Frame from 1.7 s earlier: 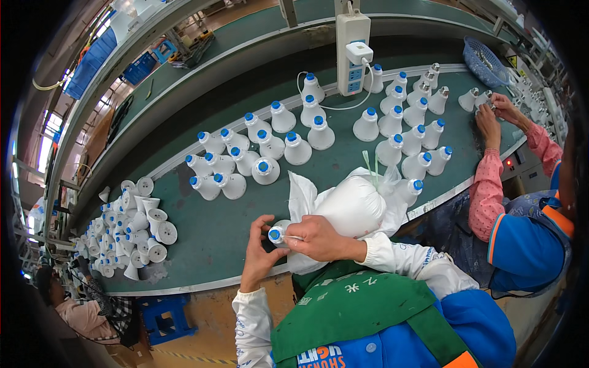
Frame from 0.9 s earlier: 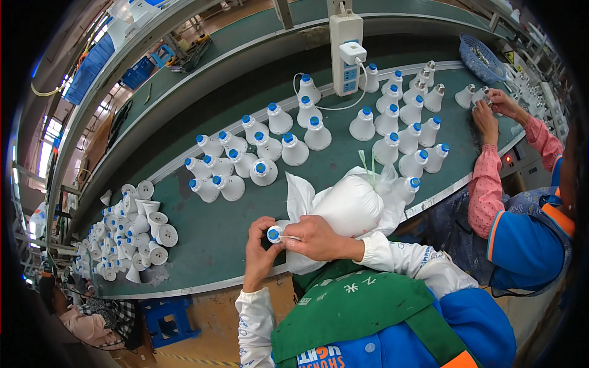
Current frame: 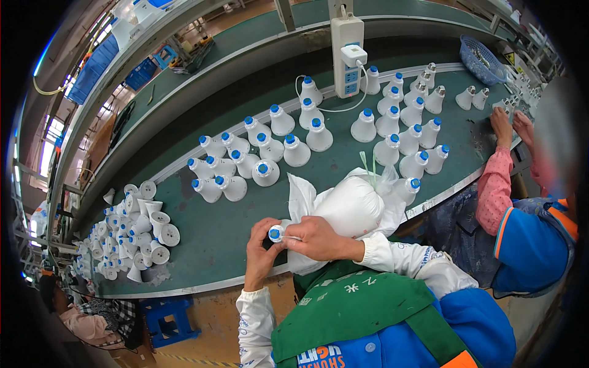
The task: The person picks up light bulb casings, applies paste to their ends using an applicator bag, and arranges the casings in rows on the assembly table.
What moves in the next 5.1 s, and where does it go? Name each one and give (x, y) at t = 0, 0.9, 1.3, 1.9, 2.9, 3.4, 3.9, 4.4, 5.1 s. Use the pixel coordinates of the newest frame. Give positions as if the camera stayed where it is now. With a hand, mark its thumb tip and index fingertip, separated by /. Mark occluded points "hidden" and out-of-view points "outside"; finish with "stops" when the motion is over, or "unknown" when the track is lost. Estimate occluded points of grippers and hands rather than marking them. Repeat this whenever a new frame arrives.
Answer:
white paste applicator bag: (348, 209) (335, 214) (333, 214) (337, 217) (348, 211) stops
white bulb casing with blue tip: (279, 233) (358, 149) stops
white bulb casing with blue tip: (310, 91) (310, 91) (310, 91) (298, 90) (274, 232) (281, 233) stops
left hand: (286, 244)/(279, 225) (353, 159)/(349, 138) (302, 99)/(297, 79) (291, 96)/(286, 77) (279, 239)/(265, 226) (285, 240)/(273, 227) (287, 242)/(275, 226) (288, 247)/(274, 227) (287, 250)/(276, 227)
right hand: (288, 242)/(291, 240) (285, 261)/(284, 252) (286, 261)/(289, 256) (294, 256)/(289, 254) (288, 245)/(293, 246) stops

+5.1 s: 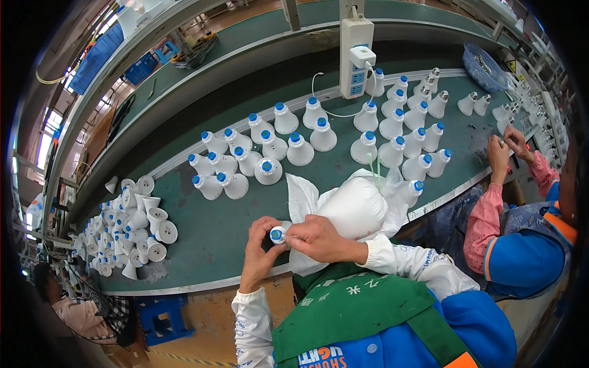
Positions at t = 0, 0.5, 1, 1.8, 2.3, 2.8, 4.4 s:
white paste applicator bag: (351, 209) (350, 209) (350, 209) (350, 209) (349, 209) (351, 210) (334, 217)
white bulb casing with blue tip: (280, 234) (279, 234) (280, 233) (280, 231) (279, 232) (279, 232) (436, 137)
left hand: (287, 249)/(277, 225) (288, 247)/(276, 225) (287, 248)/(275, 224) (289, 245)/(277, 223) (287, 245)/(280, 223) (285, 246)/(280, 224) (432, 137)/(434, 122)
right hand: (290, 241)/(293, 242) (289, 241)/(293, 241) (289, 242)/(292, 240) (289, 242)/(292, 239) (290, 242)/(292, 240) (288, 240)/(291, 238) (349, 210)/(347, 196)

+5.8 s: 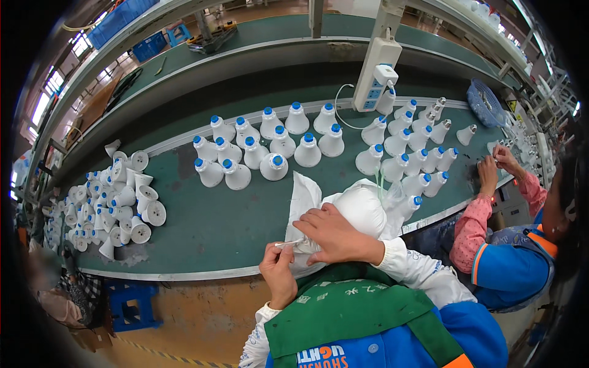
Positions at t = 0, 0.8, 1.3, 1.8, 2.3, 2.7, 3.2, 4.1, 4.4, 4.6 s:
white bulb casing with blue tip: (274, 166) (274, 166) (274, 166) (274, 166) (274, 166) (274, 166) (272, 167) (279, 231) stops
left hand: (290, 247)/(290, 250) (277, 243)/(279, 252) (281, 241)/(282, 251) (279, 240)/(281, 243) (279, 238)/(280, 240) (287, 238)/(286, 234) (273, 178)/(265, 156) (282, 241)/(269, 228) stops
right hand: (312, 259)/(295, 224) (319, 239)/(322, 237) (304, 248)/(306, 239) (296, 247)/(291, 242) (292, 252)/(288, 241) (292, 247)/(298, 239) (297, 243)/(299, 239) (292, 247)/(303, 246) stops

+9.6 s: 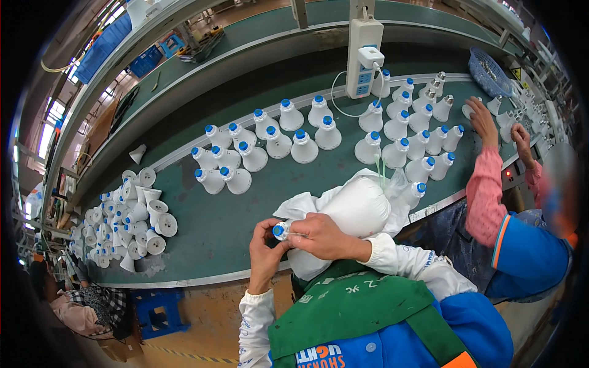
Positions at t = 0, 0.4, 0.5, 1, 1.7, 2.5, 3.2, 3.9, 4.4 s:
white paste applicator bag: (354, 209) (354, 208) (354, 209) (354, 210) (355, 209) (347, 210) (344, 210) (340, 211) (347, 212)
white bulb casing with blue tip: (282, 231) (281, 232) (281, 232) (282, 231) (281, 233) (241, 220) (471, 166) (462, 165) (462, 165)
left hand: (291, 242)/(280, 222) (288, 246)/(281, 223) (292, 244)/(282, 224) (290, 242)/(280, 224) (292, 245)/(280, 224) (243, 228)/(227, 210) (467, 172)/(469, 156) (320, 137)/(319, 114) (320, 140)/(314, 118)
right hand: (293, 240)/(295, 239) (292, 240)/(294, 238) (291, 240)/(292, 238) (292, 244)/(296, 241) (292, 241)/(294, 240) (282, 245)/(280, 237) (288, 243)/(284, 233) (286, 254)/(290, 248) (291, 251)/(293, 248)

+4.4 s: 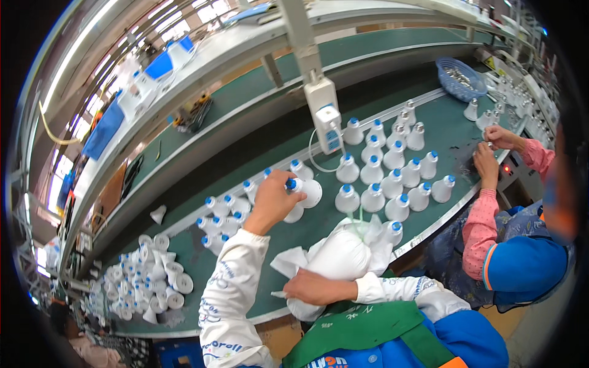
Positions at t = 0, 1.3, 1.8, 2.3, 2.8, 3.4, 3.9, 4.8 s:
white bulb casing with blue tip: (306, 191) (280, 283) stops
left hand: (299, 201)/(291, 183) (284, 289)/(273, 278) (285, 289)/(274, 277) (289, 291)/(273, 277) (288, 292)/(273, 279) (286, 293)/(272, 278) (284, 293)/(273, 278) (284, 291)/(274, 274)

